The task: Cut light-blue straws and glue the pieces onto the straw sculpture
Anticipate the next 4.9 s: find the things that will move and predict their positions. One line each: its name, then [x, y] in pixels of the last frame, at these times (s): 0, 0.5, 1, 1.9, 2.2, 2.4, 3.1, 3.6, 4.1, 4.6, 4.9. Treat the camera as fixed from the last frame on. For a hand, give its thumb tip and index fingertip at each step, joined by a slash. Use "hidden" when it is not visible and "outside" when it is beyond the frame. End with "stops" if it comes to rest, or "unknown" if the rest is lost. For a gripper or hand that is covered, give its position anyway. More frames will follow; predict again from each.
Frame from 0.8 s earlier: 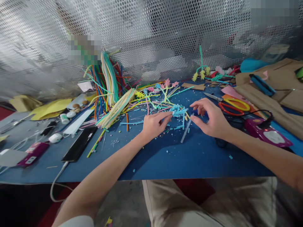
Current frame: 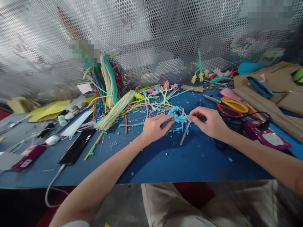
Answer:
light-blue branched straw sculpture: [180, 117] [180, 120] [180, 119] [180, 120] [179, 123] [180, 123] [180, 124] [180, 122] stops
left hand: [172, 122]/[174, 117] [175, 125]/[174, 121] [173, 124]/[174, 122] [173, 123]/[173, 122] [175, 126]/[175, 124] [175, 126]/[175, 124] [175, 126]/[175, 125] [175, 125]/[175, 123] [174, 125]/[174, 123] stops
right hand: [190, 118]/[192, 119] [190, 121]/[191, 122] [190, 121]/[191, 123] [189, 122]/[188, 118] [187, 124]/[186, 123] [187, 123]/[188, 124] [187, 123]/[190, 124] [188, 124]/[189, 122] [190, 119]/[190, 119] [192, 115]/[190, 117] [191, 116]/[189, 121]

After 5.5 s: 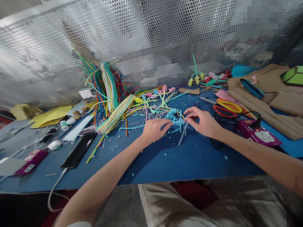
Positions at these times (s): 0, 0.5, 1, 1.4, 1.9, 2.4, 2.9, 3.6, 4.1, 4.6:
right hand: [187, 120]/[185, 115] [187, 121]/[185, 119] [187, 122]/[184, 120] [185, 122]/[184, 120] [185, 123]/[185, 123] [185, 122]/[185, 122] [185, 123]/[184, 121] [185, 122]/[186, 122] [186, 122]/[187, 122] [184, 125]/[183, 121]

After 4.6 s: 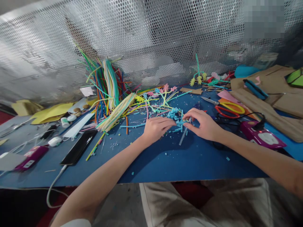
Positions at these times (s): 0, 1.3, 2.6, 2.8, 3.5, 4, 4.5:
light-blue branched straw sculpture: [179, 120] [179, 119] [176, 115] [176, 115] [176, 115] stops
dark blue hot glue gun: hidden hidden [198, 114] [198, 114] [201, 95] [201, 104] hidden
left hand: [173, 125]/[176, 126] [174, 124]/[174, 121] [169, 119]/[170, 118] [169, 120]/[170, 119] [168, 120]/[170, 118] [168, 117]/[169, 116] [168, 117]/[169, 115]
right hand: [186, 125]/[184, 121] [188, 120]/[188, 120] [198, 107]/[196, 107] [207, 102]/[208, 105] [199, 103]/[202, 97] [196, 108]/[199, 114] unknown

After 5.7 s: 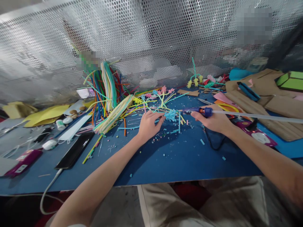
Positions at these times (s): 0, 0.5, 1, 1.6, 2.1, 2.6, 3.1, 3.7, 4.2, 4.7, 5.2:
short light-blue straw piece: hidden hidden hidden hidden hidden hidden hidden hidden [176, 132] [181, 123] [186, 113]

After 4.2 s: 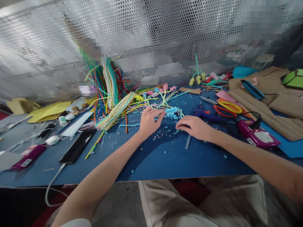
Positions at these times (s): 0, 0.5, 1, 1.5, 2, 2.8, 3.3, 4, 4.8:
light-blue branched straw sculpture: [171, 112] [172, 113] [172, 113] [176, 115] [178, 117] [177, 117] [177, 114] [174, 113] [172, 113]
dark blue hot glue gun: [205, 115] [205, 115] [205, 115] [205, 115] [205, 115] [205, 115] [205, 115] [200, 113] [204, 101]
short light-blue straw piece: [178, 129] [182, 121] [188, 111] [185, 117] [185, 118] [185, 118] hidden hidden hidden
left hand: [165, 114]/[166, 112] [165, 114]/[166, 112] [166, 115]/[167, 113] [169, 118]/[170, 115] [170, 120]/[171, 117] [170, 120]/[171, 117] [168, 117]/[170, 114] [166, 115]/[167, 113] [164, 113]/[165, 112]
right hand: [179, 128]/[177, 131] [187, 122]/[183, 122] [193, 112]/[192, 113] [190, 117]/[189, 118] [189, 119]/[189, 120] [188, 120]/[189, 119] [188, 118]/[188, 114] [204, 117]/[207, 112] [195, 107]/[199, 110]

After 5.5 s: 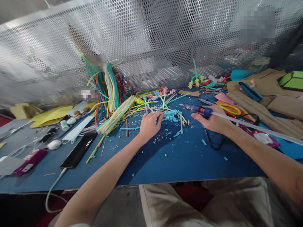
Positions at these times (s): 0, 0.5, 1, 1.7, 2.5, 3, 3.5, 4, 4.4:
dark blue hot glue gun: [199, 110] [197, 114] [197, 114] [196, 116] [197, 116] [196, 117] [196, 116] [198, 115] [201, 115]
right hand: [192, 114]/[198, 118] [191, 119]/[197, 122] [190, 119]/[195, 122] [189, 121]/[203, 125] [189, 120]/[202, 126] [189, 122]/[205, 126] [189, 121]/[205, 126] [189, 118]/[203, 124] [207, 117]/[203, 109]

